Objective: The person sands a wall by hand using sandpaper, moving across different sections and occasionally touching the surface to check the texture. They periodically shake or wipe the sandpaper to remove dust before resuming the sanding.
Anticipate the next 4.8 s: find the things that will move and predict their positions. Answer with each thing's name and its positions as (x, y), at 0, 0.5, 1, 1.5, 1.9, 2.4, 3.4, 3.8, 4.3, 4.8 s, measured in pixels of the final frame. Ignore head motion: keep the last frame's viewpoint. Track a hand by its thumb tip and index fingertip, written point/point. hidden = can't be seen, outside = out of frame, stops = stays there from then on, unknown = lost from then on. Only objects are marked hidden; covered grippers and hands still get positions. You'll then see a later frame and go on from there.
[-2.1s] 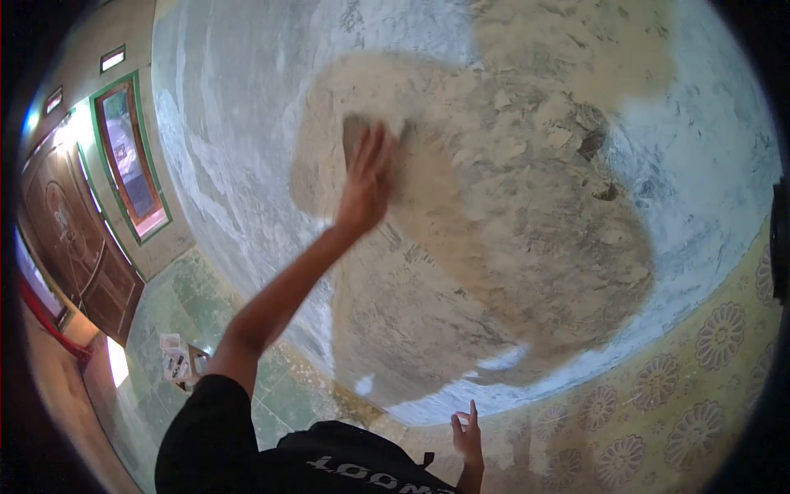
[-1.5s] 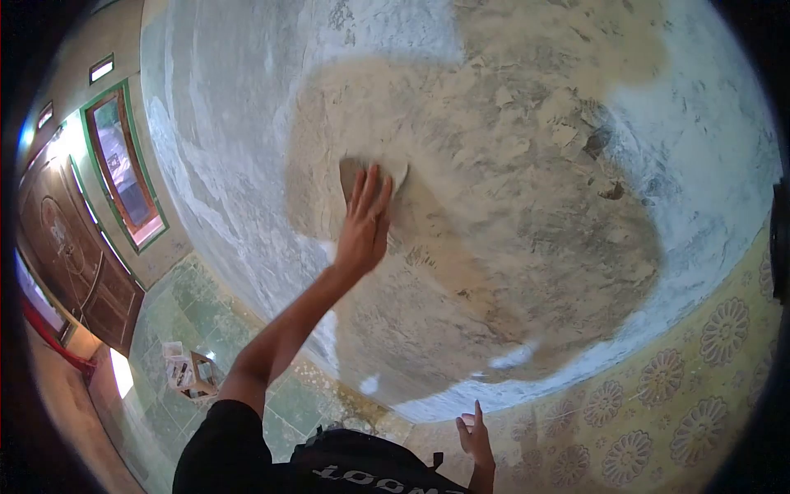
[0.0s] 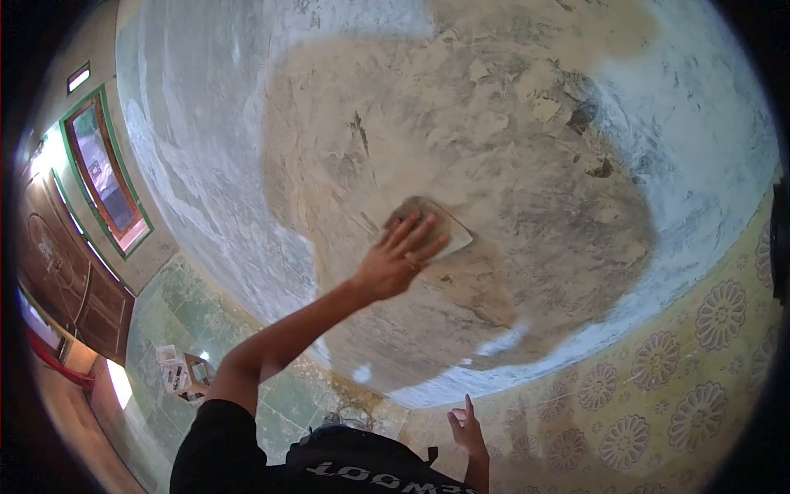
dusty brown sandpaper sheet: (431, 230) (400, 198) (349, 97) (505, 279) (477, 129) (724, 177) (731, 226) (681, 306) (633, 323) (641, 327)
left hand: (413, 245)/(437, 221) (401, 224)/(408, 198) (378, 127)/(360, 94) (482, 297)/(489, 256) (478, 181)/(453, 141) (714, 195)/(731, 177) (705, 241)/(725, 243) (662, 302)/(677, 305) (617, 317)/(633, 330) (619, 326)/(633, 331)
right hand: (449, 415)/(472, 395) (460, 414)/(482, 397) (467, 415)/(488, 399) (471, 410)/(490, 393) (472, 418)/(490, 402) (480, 424)/(499, 409) (486, 434)/(503, 420) stops

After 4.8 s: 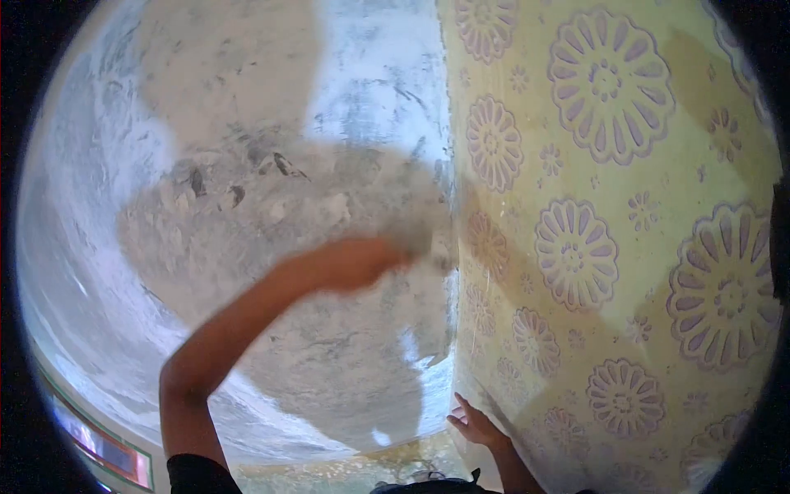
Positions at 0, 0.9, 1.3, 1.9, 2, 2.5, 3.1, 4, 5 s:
dusty brown sandpaper sheet: (421, 243) (314, 408) (267, 377) (262, 383) (263, 384) (265, 389) (258, 396) (386, 284) (357, 308)
left hand: (390, 265)/(418, 254) (290, 413)/(302, 406) (241, 388)/(255, 371) (246, 396)/(254, 384) (251, 395)/(256, 384) (260, 401)/(258, 387) (257, 410)/(249, 394) (241, 445)/(247, 439) (252, 444)/(257, 439)
right hand: (449, 419)/(460, 395) (359, 415)/(355, 406) (289, 404)/(290, 378) (271, 388)/(269, 388) (270, 389)/(268, 389) (269, 399)/(270, 393) (261, 395)/(264, 387) (384, 294)/(383, 268) (371, 326)/(355, 288)

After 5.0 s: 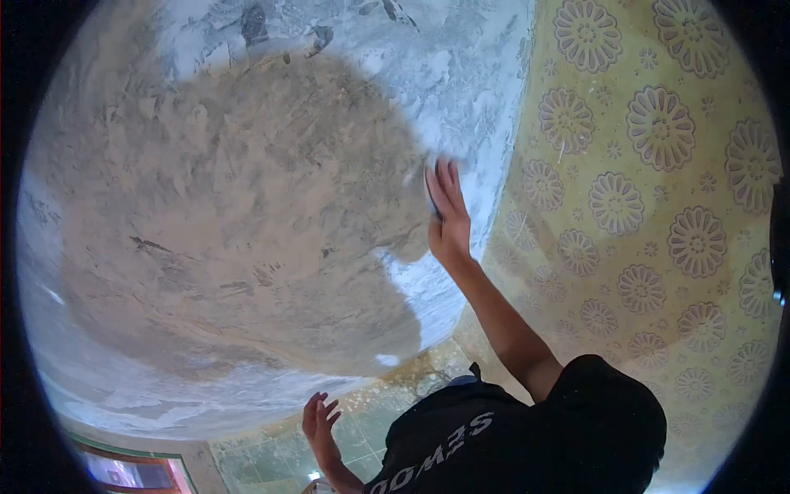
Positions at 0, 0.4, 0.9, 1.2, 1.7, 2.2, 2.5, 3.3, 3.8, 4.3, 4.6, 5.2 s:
dusty brown sandpaper sheet: (437, 189) (468, 168) (491, 174) (510, 147) (500, 128) (502, 122) (502, 62) (449, 47) (246, 74) (148, 250) (144, 236) (83, 241)
left hand: (319, 404)/(318, 394) (315, 404)/(315, 394) (325, 397)/(323, 386) (329, 397)/(328, 387) (333, 390)/(331, 380) (332, 393)/(330, 384) (327, 390)/(326, 383) (314, 413)/(313, 406) (309, 419)/(309, 412) (292, 427)/(292, 418) (301, 462)/(301, 456) (302, 475)/(302, 470)
right hand: (452, 209)/(439, 165) (474, 184)/(475, 149) (486, 181)/(498, 151) (506, 156)/(518, 128) (500, 146)/(509, 112) (496, 131)/(508, 99) (483, 82)/(493, 54) (428, 64)/(437, 26) (254, 116)/(218, 87) (175, 253)/(139, 269) (168, 256)/(139, 269) (111, 258)/(88, 268)

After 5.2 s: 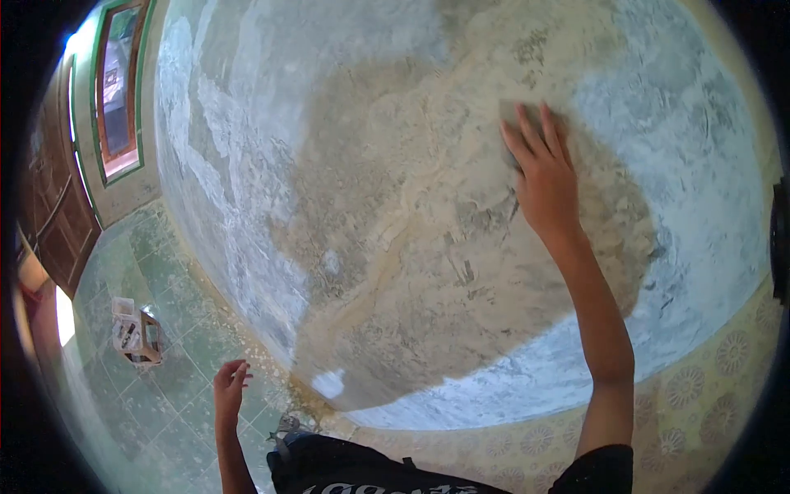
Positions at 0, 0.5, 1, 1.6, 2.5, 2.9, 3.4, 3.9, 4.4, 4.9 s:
dusty brown sandpaper sheet: (532, 133) (524, 131) (516, 134) (421, 231) (383, 345) (389, 361) (398, 375) (392, 387) (408, 393) (555, 388)
left hand: (244, 366)/(245, 362) (245, 375)/(246, 371) (238, 373)/(240, 369) (244, 368)/(245, 362) (230, 371)/(231, 365) (345, 360)/(346, 341) (387, 365)/(385, 347) (379, 385)/(376, 370) (407, 346)/(404, 338) (350, 377)/(350, 363)
right hand: (516, 166)/(501, 131) (504, 163)/(487, 131) (496, 163)/(485, 134) (411, 249)/(403, 226) (385, 358)/(374, 347) (404, 361)/(390, 340) (408, 376)/(393, 357) (400, 387)/(392, 371) (413, 394)/(407, 384) (544, 386)/(562, 374)

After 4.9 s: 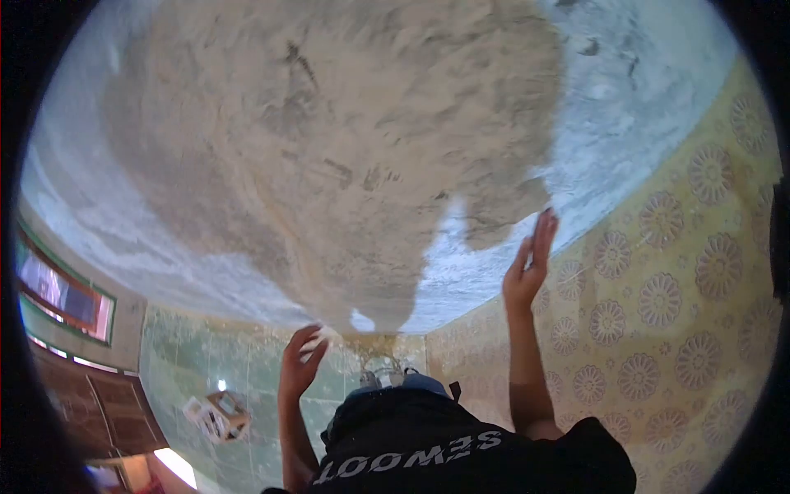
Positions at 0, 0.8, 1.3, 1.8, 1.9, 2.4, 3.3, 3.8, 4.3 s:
dusty brown sandpaper sheet: (542, 235) (570, 158) (368, 338) (400, 350) (409, 350) (441, 332) (429, 335) (397, 367) (300, 448)
left hand: (323, 343)/(317, 329) (282, 384)/(278, 375) (323, 364)/(317, 353) (379, 365)/(374, 353) (388, 363)/(385, 352) (441, 354)/(431, 328) (428, 339)/(413, 316) (398, 371)/(386, 354) (295, 451)/(284, 442)
right hand: (527, 238)/(542, 213) (535, 165)/(558, 137) (374, 348)/(361, 333) (405, 350)/(397, 343) (415, 350)/(408, 343) (441, 334)/(433, 329) (436, 353)/(423, 351) (440, 353)/(434, 352) (466, 308)/(461, 309)

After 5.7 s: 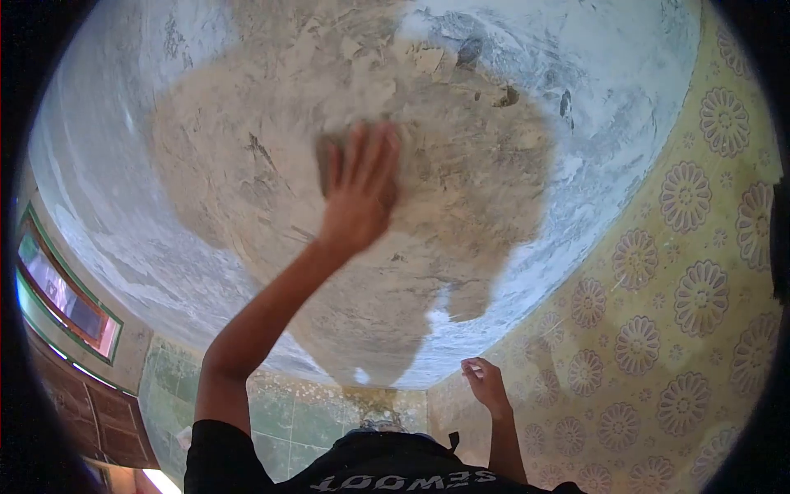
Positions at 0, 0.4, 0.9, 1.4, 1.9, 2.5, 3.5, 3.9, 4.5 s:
dusty brown sandpaper sheet: (355, 163) (322, 92) (366, 109) (393, 85) (490, 73) outside (594, 83) (612, 61) (624, 104)
left hand: (394, 189)/(394, 143) (381, 112)/(366, 57) (414, 141)/(417, 85) (432, 111)/(448, 57) (502, 106)/(538, 68) (515, 15)/outside (601, 129)/(622, 116) (624, 109)/(645, 96) (638, 131)/(620, 113)
right hand: (464, 365)/(464, 363) (456, 361)/(456, 359) (463, 367)/(464, 365) (466, 372)/(466, 370) (487, 370)/(486, 368) (496, 369)/(495, 367) (506, 382)/(505, 380) (507, 386)/(505, 383) (505, 394)/(504, 391)

